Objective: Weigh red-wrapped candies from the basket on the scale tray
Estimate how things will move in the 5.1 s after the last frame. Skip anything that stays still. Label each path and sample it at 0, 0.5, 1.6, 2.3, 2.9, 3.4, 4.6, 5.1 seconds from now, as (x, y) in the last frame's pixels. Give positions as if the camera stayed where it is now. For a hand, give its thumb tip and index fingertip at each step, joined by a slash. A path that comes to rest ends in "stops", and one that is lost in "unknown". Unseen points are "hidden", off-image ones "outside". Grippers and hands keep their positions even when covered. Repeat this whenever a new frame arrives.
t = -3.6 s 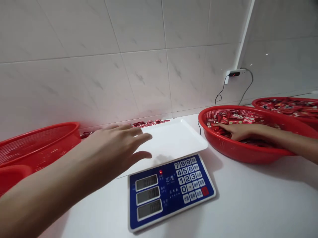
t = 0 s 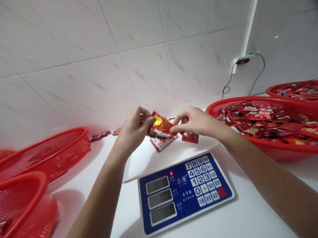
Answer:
red candy packet with yellow lettering: (160, 126) (149, 141) stops
dark red candy packet with white print: (190, 137) (185, 125) (164, 119) (166, 121) (166, 122) (161, 136) stops
small red and black candy packet: hidden hidden (183, 129) (182, 130) (181, 130) (177, 114) (167, 120) (169, 121)
left hand: (156, 117)/(148, 118) (163, 116)/(158, 118) (154, 121)/(160, 120) (169, 122)/(165, 125) (170, 122)/(165, 125) (160, 122)/(158, 124) (158, 119)/(159, 118) (169, 120)/(164, 129)
right hand: (169, 130)/(173, 130) (168, 107)/(167, 105) (166, 108)/(172, 131) (164, 126)/(166, 127) (163, 126)/(167, 128) (175, 116)/(173, 106) (166, 120)/(163, 119) (167, 127)/(167, 120)

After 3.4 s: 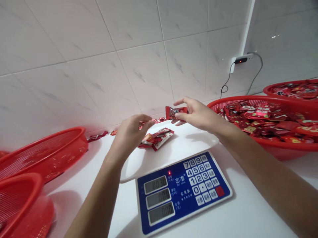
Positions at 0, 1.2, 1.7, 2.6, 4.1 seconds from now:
small red and black candy packet: (175, 113) (164, 120) (167, 120) (166, 150) (166, 150)
left hand: (158, 122)/(157, 124) (156, 119)/(157, 117) (167, 120)/(163, 129) (167, 124)/(166, 123) (152, 114)/(150, 117)
right hand: (173, 115)/(172, 106) (164, 120)/(161, 119) (165, 126)/(165, 119) (170, 118)/(169, 111) unknown

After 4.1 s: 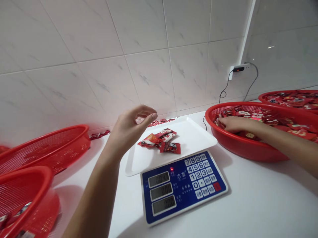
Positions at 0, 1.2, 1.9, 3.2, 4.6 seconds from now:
red candy packet with gold print: hidden (166, 117) (168, 116) (167, 133) (167, 133)
small red candy packet: hidden (187, 117) (193, 129) (193, 111) (210, 97)
left hand: (159, 115)/(157, 117) (161, 123)/(160, 124) (166, 120)/(168, 118) (153, 110)/(147, 110) (168, 141)/(164, 122)

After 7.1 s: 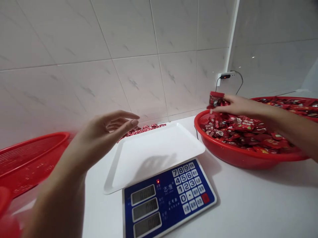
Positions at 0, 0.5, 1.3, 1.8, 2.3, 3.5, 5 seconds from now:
small red and black candy packet: (216, 100) (149, 124) (147, 136) (148, 136) (149, 145) (147, 147) (147, 147)
red candy packet with round white logo: hidden hidden (161, 125) (160, 127) (160, 127) (147, 131) (155, 142)
bunch of red-wrapped candies: (223, 104) (161, 142) (176, 129) (176, 131) (176, 132) (174, 136) (177, 136)
left hand: (140, 121)/(139, 122) (149, 127)/(150, 123) (152, 144)/(155, 139) (148, 144)/(148, 141) (138, 143)/(142, 149) (146, 129)/(143, 131) (146, 143)/(152, 145)
right hand: (215, 115)/(213, 112) (147, 139)/(147, 139) (165, 128)/(163, 123) (165, 129)/(162, 124) (164, 130)/(161, 125) (159, 132)/(157, 130) (165, 137)/(162, 135)

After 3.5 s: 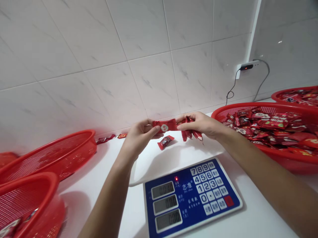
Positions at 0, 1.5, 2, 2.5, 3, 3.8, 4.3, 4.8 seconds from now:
red candy packet with round white logo: (164, 127) (172, 139) (171, 149) stops
dark red candy packet with gold label: hidden hidden (174, 124) (169, 123) (172, 128) (172, 130) (167, 125) (174, 123)
left hand: (163, 125)/(160, 127) (163, 139)/(168, 142) (168, 124)/(168, 127) (174, 127)/(171, 127) (170, 133)/(168, 136) (172, 133)/(169, 142) (163, 128)/(163, 132) (171, 128)/(170, 128)
right hand: (176, 129)/(173, 126) (182, 133)/(178, 132) (177, 132)/(173, 131) (173, 132)/(172, 125) (178, 128)/(179, 131) (178, 131)/(178, 132) (177, 130)/(176, 130) (176, 125)/(182, 130)

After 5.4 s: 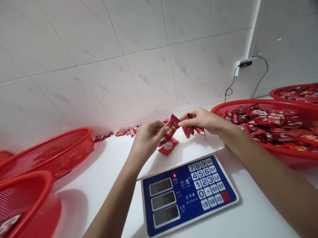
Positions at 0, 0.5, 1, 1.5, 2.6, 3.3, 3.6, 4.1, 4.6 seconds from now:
dark red candy packet with gold label: (171, 127) (172, 132) (173, 138) stops
red candy packet with white lettering: (188, 130) (182, 125) (175, 121) (168, 126) (178, 123) (167, 129) (156, 135) (158, 145) (158, 145)
bunch of red-wrapped candies: (195, 128) (196, 126) (185, 127) (193, 131) (202, 130) (201, 133) (200, 128) (193, 125) (191, 125)
left hand: (169, 127)/(169, 132) (177, 126)/(176, 122) (178, 128)/(178, 122) (165, 126)/(164, 124) (175, 122)/(170, 122) (162, 126)/(155, 129) (152, 135)/(146, 136) (144, 125)/(145, 128) (151, 123)/(154, 124)
right hand: (177, 125)/(176, 128) (176, 115)/(172, 112) (166, 116)/(173, 125) (173, 127)/(176, 129) (177, 121)/(181, 127) (174, 125)/(179, 131) (178, 119)/(175, 121) (179, 117)/(172, 112) (178, 117)/(170, 112)

